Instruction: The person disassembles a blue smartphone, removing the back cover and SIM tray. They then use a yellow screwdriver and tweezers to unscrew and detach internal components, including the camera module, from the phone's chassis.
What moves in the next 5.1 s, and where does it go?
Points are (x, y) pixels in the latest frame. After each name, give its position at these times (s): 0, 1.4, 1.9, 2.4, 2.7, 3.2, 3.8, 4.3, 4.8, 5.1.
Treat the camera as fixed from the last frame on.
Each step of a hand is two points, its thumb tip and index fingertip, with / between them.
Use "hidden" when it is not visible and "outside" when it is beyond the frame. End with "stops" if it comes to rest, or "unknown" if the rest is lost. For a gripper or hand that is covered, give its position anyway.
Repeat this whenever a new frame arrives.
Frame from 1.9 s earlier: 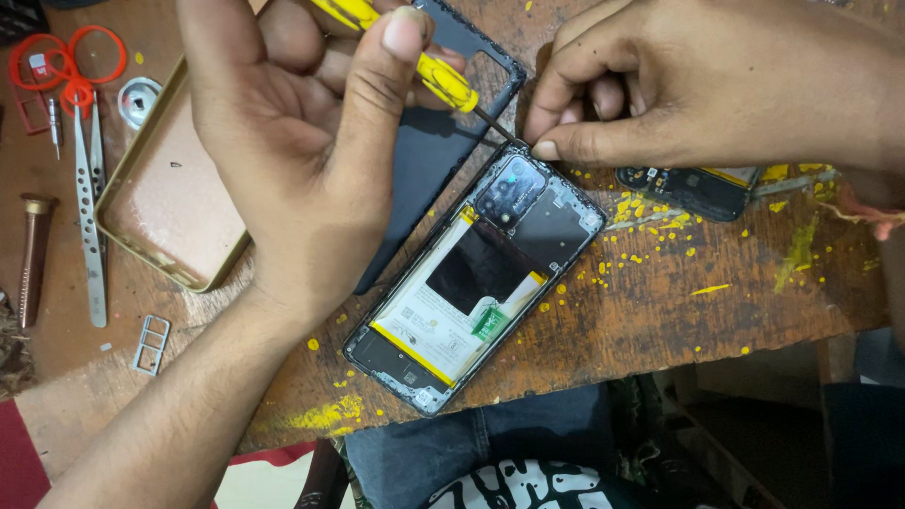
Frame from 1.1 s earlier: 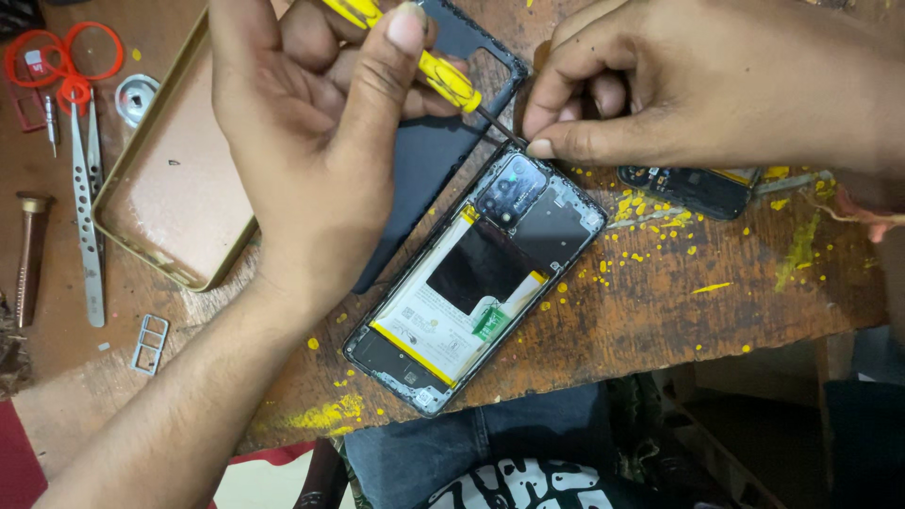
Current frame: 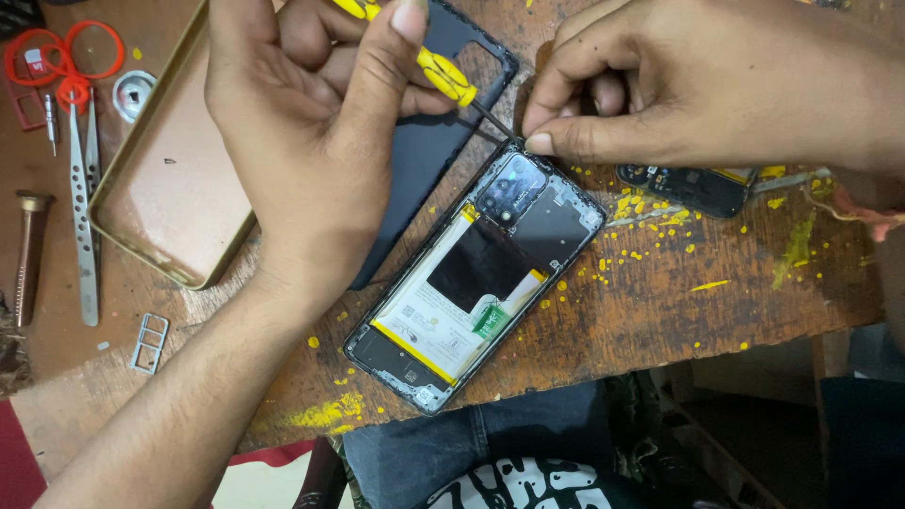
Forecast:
yellow screwdriver: (421, 58) (406, 44) (385, 26) (375, 26) (377, 29) (374, 29) (374, 31) (376, 38) (382, 36) (416, 54)
left hand: (403, 14)/outside outside (345, 3)/outside (338, 1)/outside (340, 3)/outside (334, 7)/(319, 7) outside/(327, 11) outside/(316, 1) outside (397, 22)/outside
right hand: (532, 159)/(540, 128) (553, 157)/(545, 132) (557, 164)/(554, 140) (562, 158)/(556, 132) (558, 158)/(554, 135) (555, 160)/(549, 128) (567, 164)/(562, 136) (567, 146)/(574, 127) (575, 157)/(578, 138) (580, 145)/(586, 124)

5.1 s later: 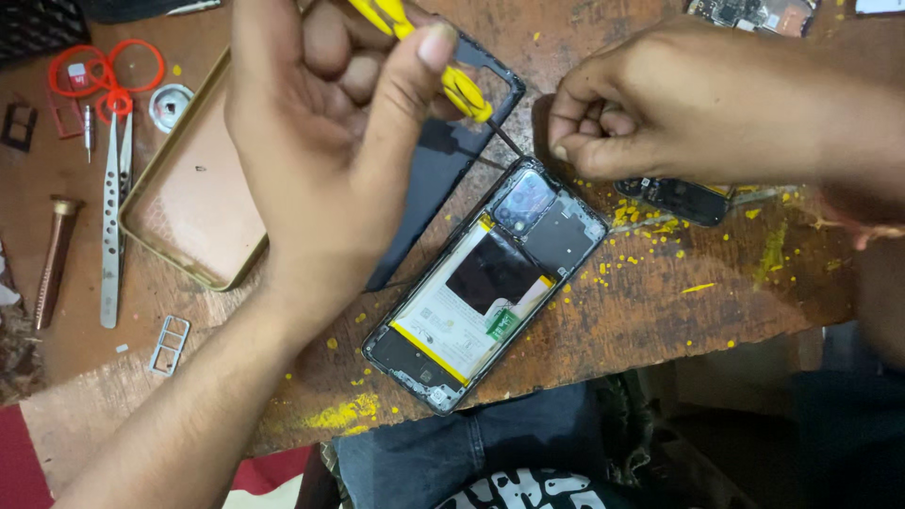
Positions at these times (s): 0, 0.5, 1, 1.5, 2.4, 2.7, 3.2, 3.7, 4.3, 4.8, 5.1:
yellow screwdriver: (444, 73) (456, 85) (446, 81) (439, 82) (412, 64) (269, 18) (251, 227) stops
metal tweezers: (112, 218) (112, 218) (112, 218) (112, 218) (112, 218) (112, 218) (112, 218) outside (59, 203) (200, 195) (379, 56)
left hand: (429, 45)/outside (450, 75)/outside (441, 55)/outside (426, 56)/outside (387, 33)/outside (214, 64)/(142, 79) (57, 294)/(23, 261) outside outside (211, 203)/(201, 112) (386, 91)/(398, 44)
right hand: (580, 162)/(585, 144) (564, 169)/(564, 146) (555, 164)/(563, 151) (552, 164)/(562, 155) (541, 160)/(551, 145) (519, 161)/(523, 140) (527, 117)/(526, 97) (496, 143)/(500, 120) (502, 155)/(503, 135) (506, 169)/(507, 150) (531, 161)/(532, 142)

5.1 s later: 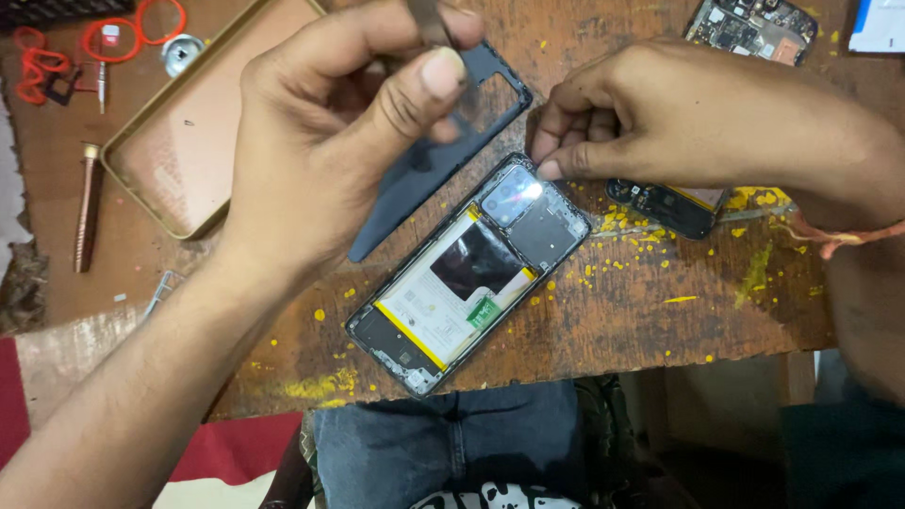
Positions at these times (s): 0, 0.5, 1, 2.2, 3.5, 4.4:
metal tweezers: (438, 42) (421, 84) (421, 89) (406, 97) (113, 99) (131, 95)
left hand: (441, 74)/(457, 35) (450, 111)/(451, 76) (451, 117)/(459, 85) (464, 129)/(427, 89) (79, 96)/(70, 100) (102, 89)/(81, 83)
right hand: (556, 172)/(558, 156) (559, 183)/(563, 165) (560, 187)/(568, 169) (555, 183)/(563, 166) (552, 172)/(549, 147) (538, 137)/(536, 109)

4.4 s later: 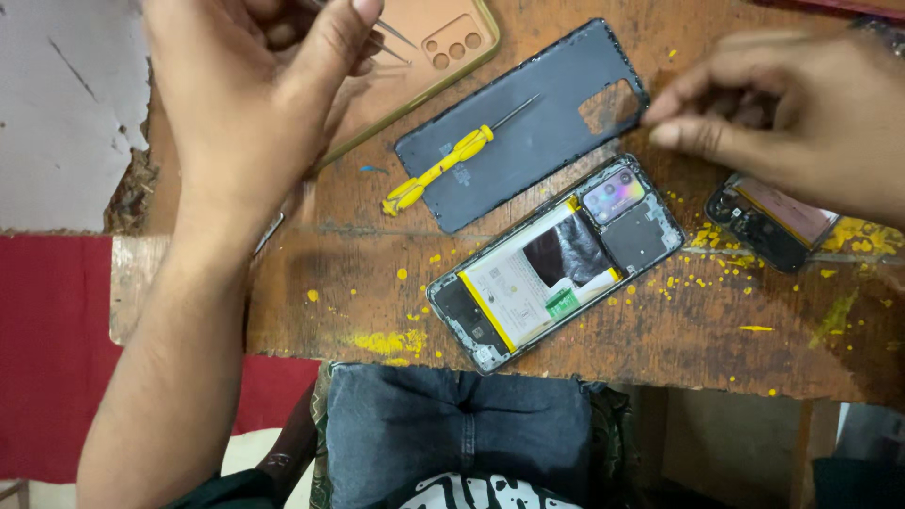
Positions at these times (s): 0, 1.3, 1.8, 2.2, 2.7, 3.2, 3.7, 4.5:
yellow screwdriver: (448, 163) (448, 163) (448, 163) (448, 163) (517, 128) (731, 152) (693, 237) hidden
metal tweezers: (361, 28) hidden (295, 111) (290, 73) (331, 75) stops
left hand: (349, 18)/(334, 9) (254, 54)/(271, 39) (251, 104)/(276, 76) (267, 103)/(298, 72) (499, 169)/(568, 130) (680, 216)/(687, 178) (664, 281)/(724, 177) (687, 293)/(759, 261)
right hand: (664, 148)/(663, 124) (565, 105)/(563, 80) (682, 283)/(636, 178) (692, 314)/(632, 185) (695, 297)/(632, 174) (698, 307)/(646, 185) (693, 308)/(647, 205) (706, 261)/(644, 180)

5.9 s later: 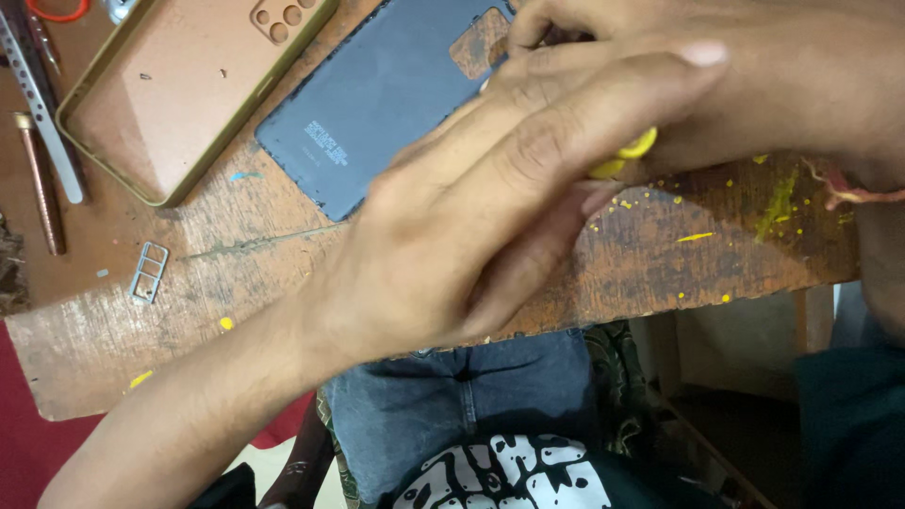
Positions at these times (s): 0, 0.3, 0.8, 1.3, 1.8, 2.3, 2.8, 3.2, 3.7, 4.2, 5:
yellow screwdriver: (622, 156) hidden hidden hidden hidden (429, 50) (341, 59) (410, 79) (418, 127) (309, 321) hidden
left hand: (571, 211)/(612, 128) (559, 212)/(606, 132) (565, 213)/(624, 118) (546, 203)/(615, 117) (543, 229)/(621, 151) (448, 153)/(394, 47) (237, 92)/outside (323, 124)/(283, 31) (196, 165)/(76, 43) (302, 346)/(161, 310) (336, 415)/(226, 434)
right hand: (556, 170)/(510, 89) (552, 184)/(513, 83) (575, 181)/(527, 81) (572, 189)/(517, 113) (585, 155)/(509, 89) (599, 225)/(513, 99) (607, 234)/(505, 116) (619, 238)/(499, 103) (630, 230)/(504, 102) (615, 205)/(507, 83) (608, 210)/(606, 220)

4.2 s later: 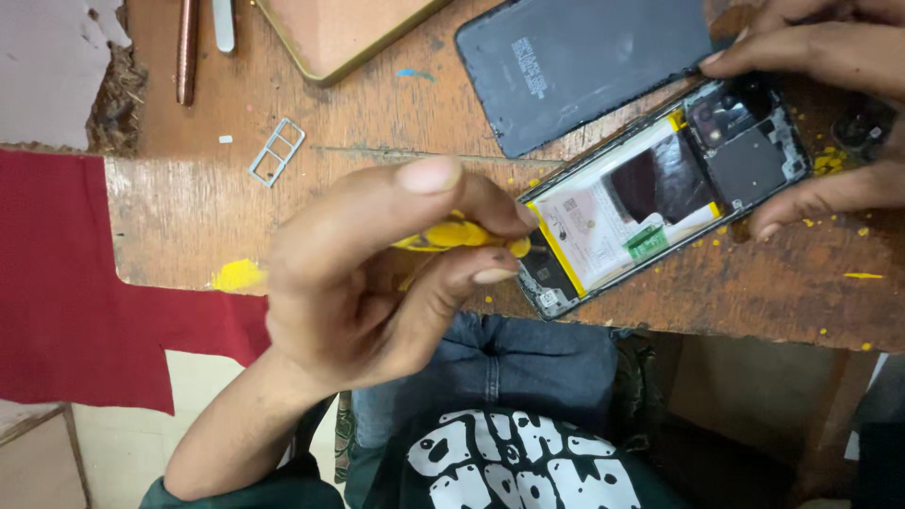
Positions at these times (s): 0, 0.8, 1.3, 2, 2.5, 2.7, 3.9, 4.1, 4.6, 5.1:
yellow screwdriver: (464, 236) hidden hidden (499, 354) (546, 330) (574, 316) hidden hidden hidden hidden
left hand: (486, 257)/(452, 165) (495, 336)/(470, 315) (496, 391)/(521, 325) (553, 397)/(552, 362) (554, 383)/(598, 344) (572, 352)/(611, 305) (615, 340)/(614, 300) (606, 319)/(597, 282) (540, 342)/(550, 282) (529, 306)/(498, 255)
right hand: (763, 227)/(717, 63) (699, 233)/(683, 242) (707, 231)/(694, 248) (718, 236)/(710, 251) (729, 238)/(727, 257) (725, 237)/(727, 259) (728, 229)/(729, 253) (730, 232)/(731, 254) (738, 226)/(717, 193) (585, 308)/(537, 254)

